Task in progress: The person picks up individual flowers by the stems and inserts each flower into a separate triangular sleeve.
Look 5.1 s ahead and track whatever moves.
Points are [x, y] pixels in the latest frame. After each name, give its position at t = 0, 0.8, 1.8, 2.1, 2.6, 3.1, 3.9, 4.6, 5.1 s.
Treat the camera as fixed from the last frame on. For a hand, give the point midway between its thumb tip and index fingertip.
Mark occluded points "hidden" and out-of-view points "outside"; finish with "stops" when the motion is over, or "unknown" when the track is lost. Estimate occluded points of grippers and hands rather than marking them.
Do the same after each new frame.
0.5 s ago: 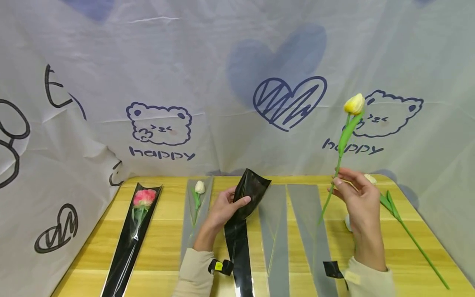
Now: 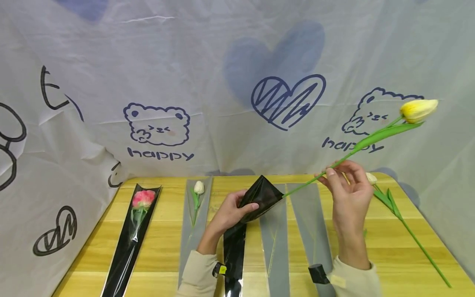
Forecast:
yellow tulip: [356, 149] [295, 171] [286, 189] [285, 188] [287, 191] [278, 183] [277, 192] [271, 208] [273, 219]
black triangular sleeve: [236, 232] [236, 234] [233, 235] [233, 235] [233, 235] [232, 232] [232, 235] [246, 234] [251, 238]
left hand: [256, 199] [259, 197] [262, 199] [262, 200] [262, 204] [255, 196] [261, 200] [265, 202] [267, 213]
right hand: [323, 166] [281, 184] [271, 197] [271, 196] [271, 198] [292, 176] [297, 173] [286, 184] [287, 187]

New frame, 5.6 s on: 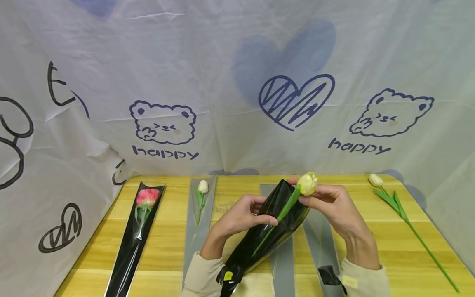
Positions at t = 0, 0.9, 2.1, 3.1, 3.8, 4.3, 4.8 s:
yellow tulip: [280, 219] [295, 210] [277, 194] [271, 185] [273, 194] [260, 205] [249, 211]
black triangular sleeve: [259, 238] [273, 224] [265, 207] [267, 212] [269, 210] [257, 228] [245, 234]
left hand: [275, 213] [272, 222] [265, 204] [258, 192] [261, 192] [250, 203] [237, 209]
right hand: [292, 192] [313, 181] [308, 174] [285, 184] [281, 187] [313, 178] [362, 189]

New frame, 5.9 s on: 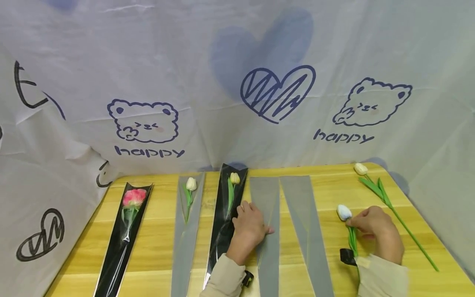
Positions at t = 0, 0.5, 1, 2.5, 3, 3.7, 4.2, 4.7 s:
blue and white tulip: [355, 248] [361, 242] [360, 223] [351, 190] [359, 175] [371, 170] [348, 165] [327, 167]
translucent gray triangular sleeve: [269, 235] [254, 237] [251, 227] [235, 225] stops
left hand: [259, 213] [262, 209] [252, 189] [245, 185] [245, 192] [249, 195] [252, 195] [254, 196]
right hand: [343, 220] [349, 209] [352, 186] [369, 164] [387, 161] [407, 161] [377, 156] [355, 155]

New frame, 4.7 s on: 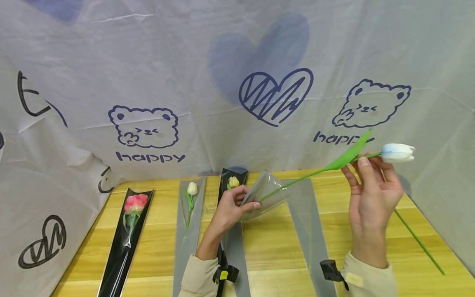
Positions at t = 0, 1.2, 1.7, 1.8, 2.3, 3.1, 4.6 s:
blue and white tulip: [326, 169] [287, 180] [284, 182] [283, 182] [268, 194] [267, 203] [266, 205]
translucent gray triangular sleeve: [233, 231] [233, 232] [233, 232] [233, 232] [237, 232] [245, 230] [257, 219]
right hand: [355, 156] [311, 160] [303, 163] [301, 164] [287, 171] [282, 185] [305, 183]

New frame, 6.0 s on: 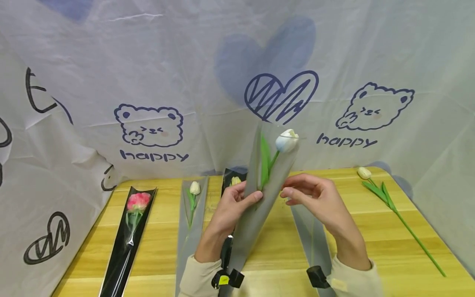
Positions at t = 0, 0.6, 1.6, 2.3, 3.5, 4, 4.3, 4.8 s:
blue and white tulip: [262, 188] [265, 191] [263, 196] [264, 197] [266, 212] [265, 214] [262, 217] [262, 217]
translucent gray triangular sleeve: [255, 212] [259, 212] [261, 208] [264, 208] [267, 229] [267, 234] [268, 239] [268, 239]
left hand: [260, 187] [253, 184] [250, 182] [250, 182] [260, 203] [255, 203] [271, 209] [293, 205]
right hand: [282, 185] [285, 180] [282, 180] [283, 179] [328, 173] [349, 176] [365, 175] [405, 186]

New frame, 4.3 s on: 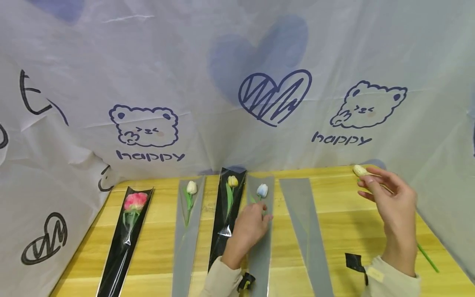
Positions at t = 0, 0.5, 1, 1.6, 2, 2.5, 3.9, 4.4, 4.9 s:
white tulip: [419, 247] [419, 247] [392, 211] [383, 214] [372, 210] [370, 184] [351, 164] [355, 161] [340, 158]
translucent gray triangular sleeve: [307, 231] [307, 231] [296, 233] [289, 237] [280, 236] [270, 230] [267, 234] stops
left hand: [267, 207] [289, 203] [288, 214] [287, 210] [283, 209] [271, 195] [271, 201] [270, 208] [273, 207]
right hand: [358, 172] [398, 183] [388, 209] [378, 212] [369, 209] [359, 191] [338, 168] [342, 164] [326, 166]

